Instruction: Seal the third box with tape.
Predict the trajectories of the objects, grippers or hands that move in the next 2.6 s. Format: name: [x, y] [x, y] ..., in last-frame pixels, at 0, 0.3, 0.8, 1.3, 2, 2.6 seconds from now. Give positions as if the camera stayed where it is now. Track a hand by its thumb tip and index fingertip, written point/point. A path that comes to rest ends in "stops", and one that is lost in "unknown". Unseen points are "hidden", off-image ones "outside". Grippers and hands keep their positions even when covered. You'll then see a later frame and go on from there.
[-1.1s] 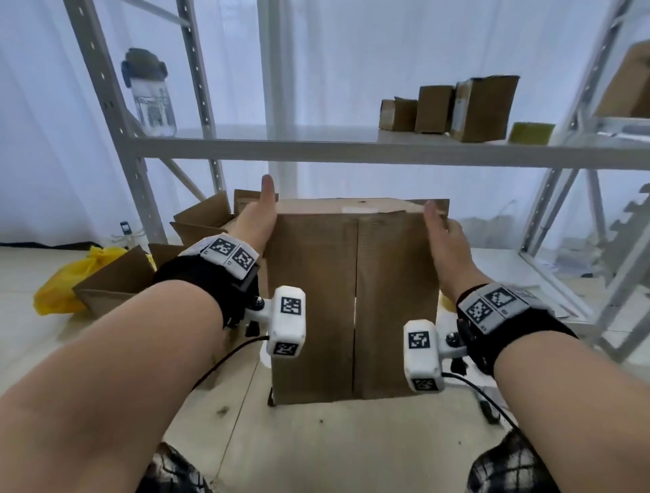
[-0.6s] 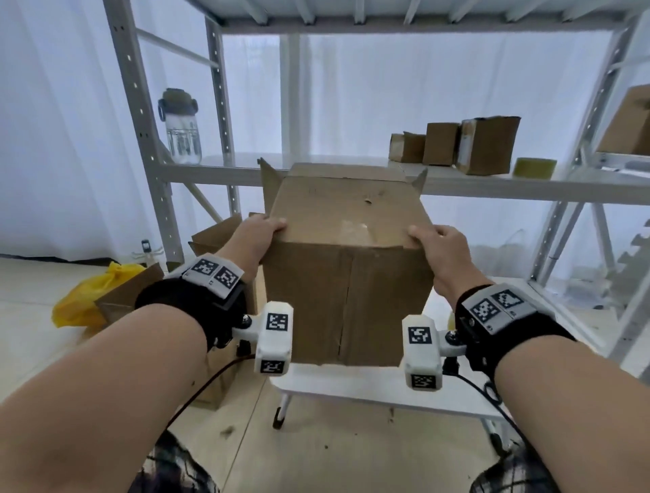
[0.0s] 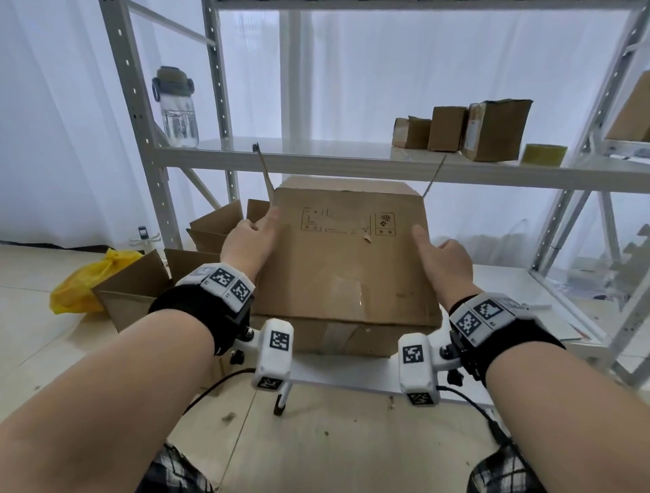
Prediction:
large brown cardboard box: [347, 269] [346, 292] [339, 280] [329, 258] [325, 233] [319, 231]
left hand: [277, 204]/[257, 226] [270, 191]/[258, 223] [266, 252]/[265, 226] [266, 233]/[265, 218] [281, 217]/[275, 213] [278, 230]/[278, 231]
right hand: [416, 224]/[427, 250] [431, 201]/[431, 231] [409, 246]/[411, 233] [387, 233]/[390, 222] [374, 225]/[366, 224] [359, 240]/[353, 242]

